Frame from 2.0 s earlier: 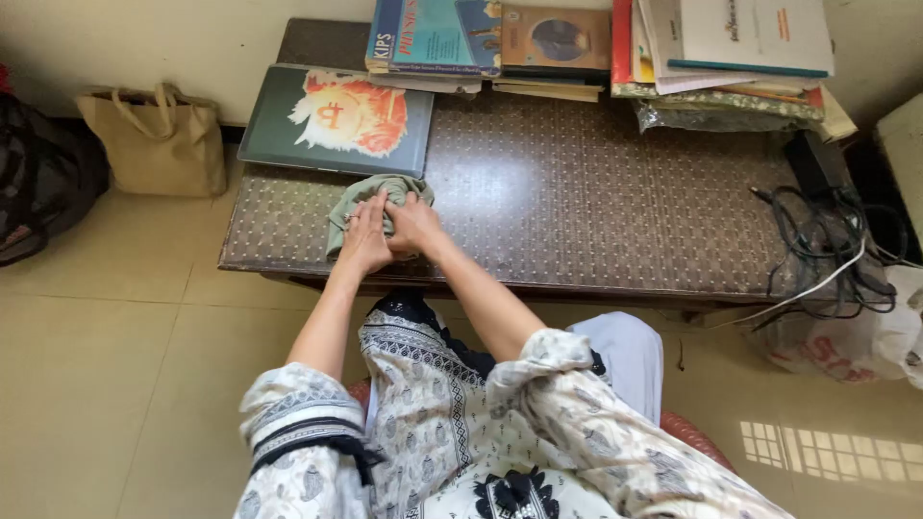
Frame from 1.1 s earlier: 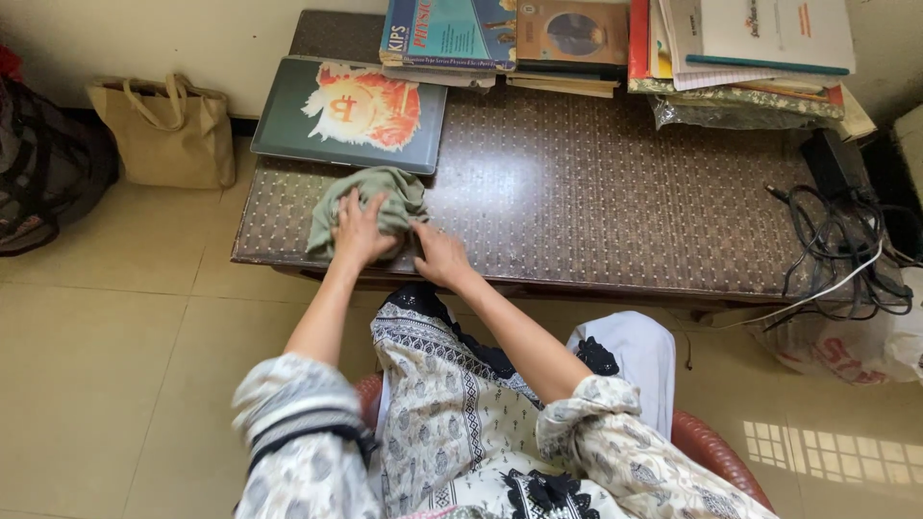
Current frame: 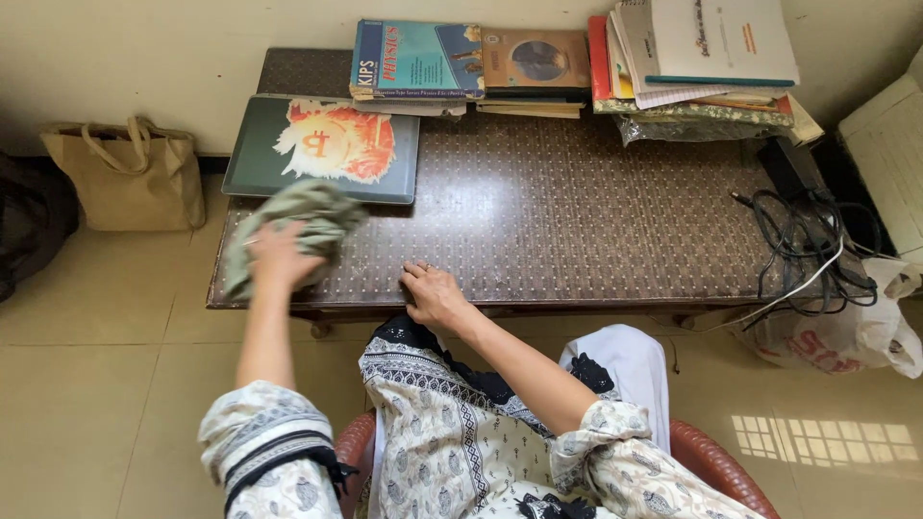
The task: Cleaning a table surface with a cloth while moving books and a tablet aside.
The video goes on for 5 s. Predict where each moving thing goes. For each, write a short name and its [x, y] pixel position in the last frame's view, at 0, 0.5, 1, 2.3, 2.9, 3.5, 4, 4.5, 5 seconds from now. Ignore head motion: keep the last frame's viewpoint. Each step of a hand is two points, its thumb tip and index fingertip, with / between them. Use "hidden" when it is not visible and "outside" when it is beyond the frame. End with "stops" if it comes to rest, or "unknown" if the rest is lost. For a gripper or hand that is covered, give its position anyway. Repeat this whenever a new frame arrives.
green cleaning cloth: [296, 235] [311, 240] [345, 229] [371, 264] [377, 249] [375, 249] [278, 251] stops
left hand: [321, 264]/[297, 221] [351, 269]/[327, 228] [367, 266]/[353, 224] [403, 300]/[401, 252] [407, 284]/[405, 237] [410, 276]/[398, 228] [316, 280]/[290, 237] stops
right hand: [411, 306]/[405, 276] [412, 305]/[414, 283] [422, 298]/[415, 279] [408, 291]/[420, 264] [418, 276]/[425, 250] [418, 273]/[414, 236] [396, 184]/[405, 193] [389, 168]/[402, 182] [387, 177]/[393, 180]

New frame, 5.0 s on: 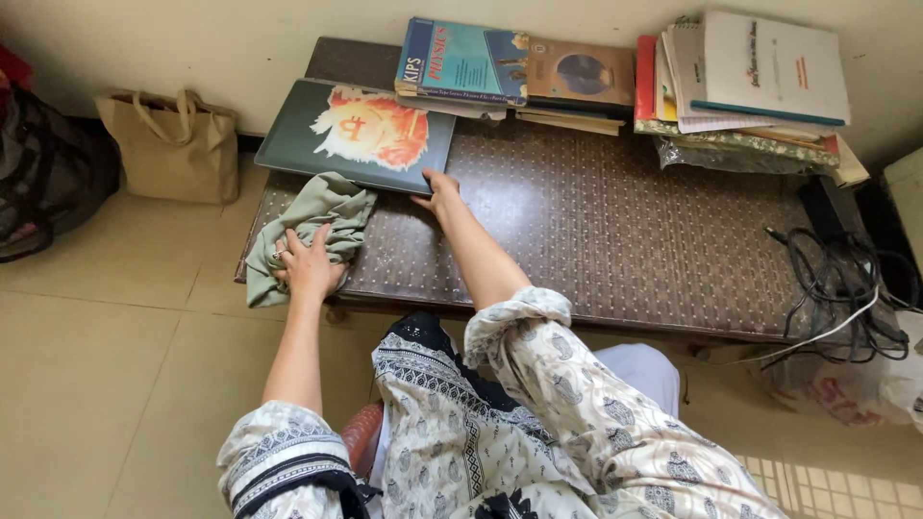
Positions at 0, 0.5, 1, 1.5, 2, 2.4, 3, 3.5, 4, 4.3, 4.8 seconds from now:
green cleaning cloth: [310, 234] [310, 239] [314, 227] [317, 227] [318, 225] [318, 227] [470, 184] [315, 176] [461, 170] [309, 190] [418, 241]
dark laptop with orange and white sticker: [358, 136] [470, 176] [579, 197] [583, 195] [588, 198] [600, 180] [618, 179] stops
left hand: [345, 269]/[326, 224] [347, 269]/[328, 225] [346, 264]/[327, 220] [350, 262]/[330, 219] [349, 261]/[329, 216] [348, 263]/[330, 218] [500, 214]/[498, 175] [350, 197]/[331, 165] [474, 198]/[480, 164] [346, 206]/[329, 173] [411, 298]/[428, 256]
right hand: [423, 169]/[428, 172] [554, 200]/[548, 203] [663, 229]/[662, 236] [656, 248]/[663, 246] [495, 259]/[489, 230] [512, 215]/[502, 202] [472, 269]/[487, 233] [472, 278]/[486, 242] [475, 275]/[489, 240] [473, 274]/[488, 239] [437, 279]/[432, 241]

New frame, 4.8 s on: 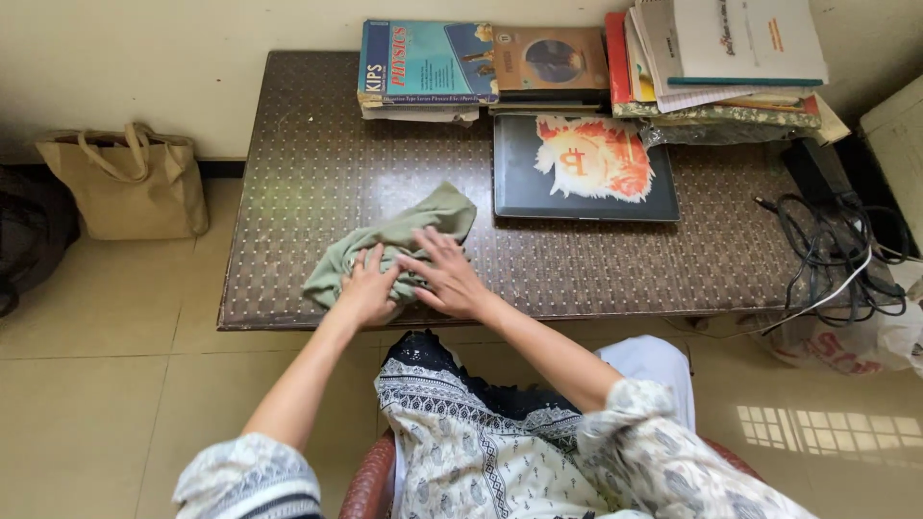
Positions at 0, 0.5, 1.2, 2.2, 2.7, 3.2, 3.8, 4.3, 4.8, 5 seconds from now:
green cleaning cloth: [389, 248] [374, 189] [390, 253] [253, 222] [440, 245] [296, 218] [338, 172] [406, 152] [334, 232] [435, 254]
left hand: [391, 307]/[402, 261] [383, 230]/[385, 189] [385, 308]/[392, 253] [294, 238]/[289, 230] [414, 259]/[413, 264] [359, 252]/[361, 249] [383, 212]/[387, 195] [420, 178]/[417, 170] [363, 275]/[374, 262] [446, 312]/[453, 289]
right hand: [414, 285]/[403, 247] [397, 205]/[386, 178] [417, 266]/[401, 234] [468, 244]/[492, 210] [486, 233]/[510, 207] [480, 234]/[502, 205] [470, 246]/[473, 232] [473, 243]/[475, 232] [474, 241]/[478, 229] [476, 222]/[490, 198]

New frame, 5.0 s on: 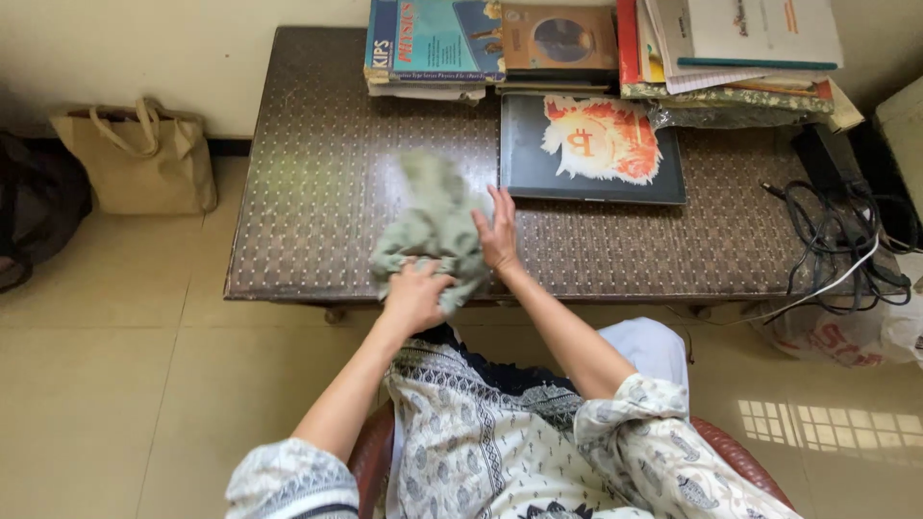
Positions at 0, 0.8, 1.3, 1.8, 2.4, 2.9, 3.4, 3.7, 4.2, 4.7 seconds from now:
green cleaning cloth: [430, 242] [443, 244] [421, 214] [407, 223] [369, 203] [324, 213] [437, 233] [383, 227] [443, 213] [404, 219]
left hand: [439, 299]/[447, 278] [428, 279]/[435, 246] [424, 248]/[424, 209] [428, 222]/[411, 203] [403, 220]/[365, 182] [358, 235]/[326, 197] [450, 267]/[453, 222] [414, 249]/[391, 208] [453, 247]/[449, 203] [472, 235]/[423, 200]
right hand: [471, 211]/[487, 187] [442, 243]/[466, 244] [451, 221]/[478, 225] [434, 252]/[441, 234] [481, 246]/[476, 242] [475, 253]/[474, 254] [499, 234]/[506, 223] [458, 267]/[458, 254] [491, 243]/[499, 233] [441, 305]/[440, 272]

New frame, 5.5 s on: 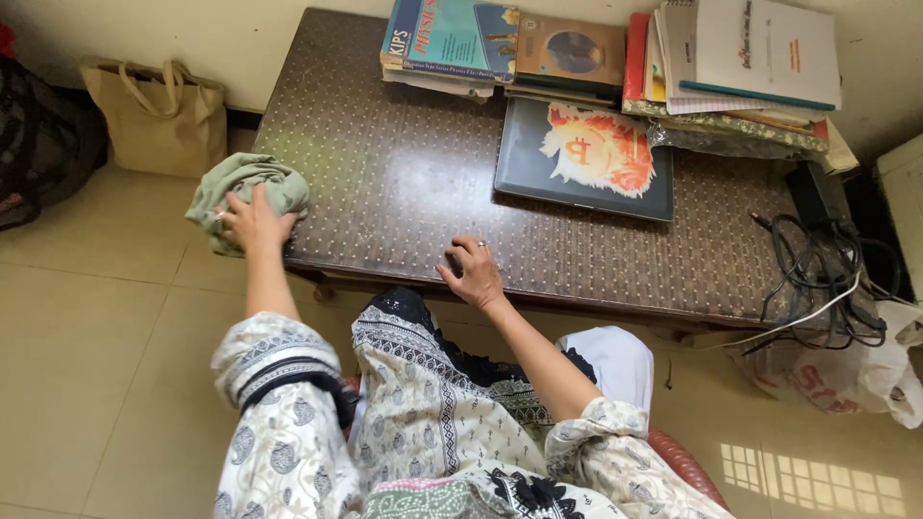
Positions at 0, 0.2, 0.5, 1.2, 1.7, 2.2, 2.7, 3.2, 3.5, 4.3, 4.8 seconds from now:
green cleaning cloth: [248, 199] [309, 171] [451, 156] [300, 200] [450, 202] [248, 205] [420, 190] [296, 198] [284, 198] [373, 186] [445, 223]
left hand: [298, 216]/[261, 182] [355, 197]/[328, 159] [472, 191]/[470, 151] [336, 235]/[317, 193] [464, 243]/[472, 204] [288, 233]/[260, 193] [442, 232]/[438, 184] [335, 231]/[314, 189] [328, 225]/[304, 184] [393, 227]/[396, 183] [442, 269]/[460, 236]
right hand: [440, 266]/[450, 251] [440, 266]/[450, 252] [445, 265]/[453, 249] [442, 259]/[453, 242] [464, 239]/[482, 212] [461, 240]/[474, 217] [463, 239]/[485, 209] [470, 235]/[493, 208] [467, 235]/[488, 209] [474, 233]/[502, 207] [462, 244]/[484, 211]

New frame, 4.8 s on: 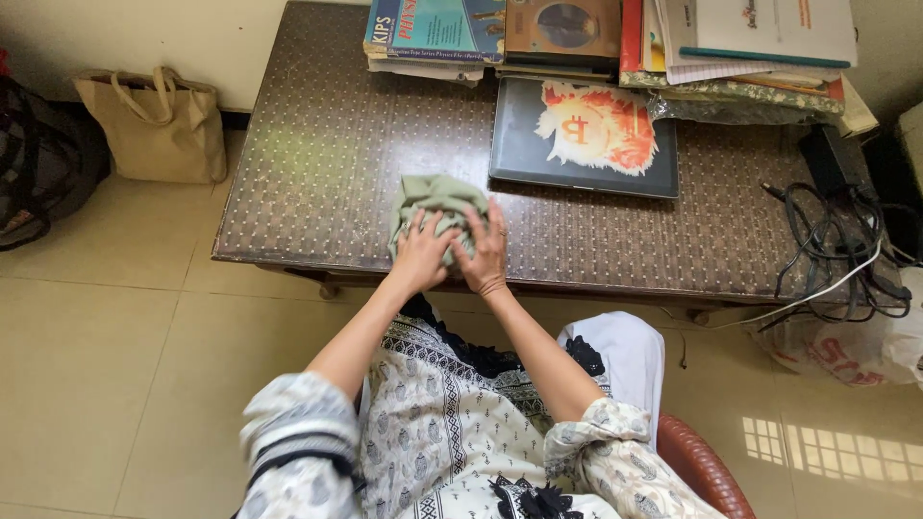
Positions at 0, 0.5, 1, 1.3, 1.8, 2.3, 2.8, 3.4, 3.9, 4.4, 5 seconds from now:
green cleaning cloth: [438, 216] [428, 191] [429, 206] [426, 193] [425, 196] [415, 190] [408, 159] [377, 132] [373, 140] [399, 170] [376, 167]
left hand: [439, 263]/[455, 228] [432, 234]/[444, 199] [434, 254]/[444, 219] [436, 242]/[442, 206] [436, 243]/[423, 190] [418, 227]/[405, 183] [389, 204]/[353, 180] [389, 214]/[362, 194] [386, 216]/[362, 194] [383, 218]/[342, 185] [390, 229]/[354, 193]
right hand: [456, 236]/[477, 202] [430, 228]/[445, 174] [437, 250]/[449, 200] [436, 241]/[436, 178] [423, 258]/[428, 182] [410, 239]/[415, 182] [414, 192]/[406, 150] [397, 159]/[384, 124] [388, 167]/[374, 128] [414, 203]/[403, 167] [384, 203]/[381, 167]

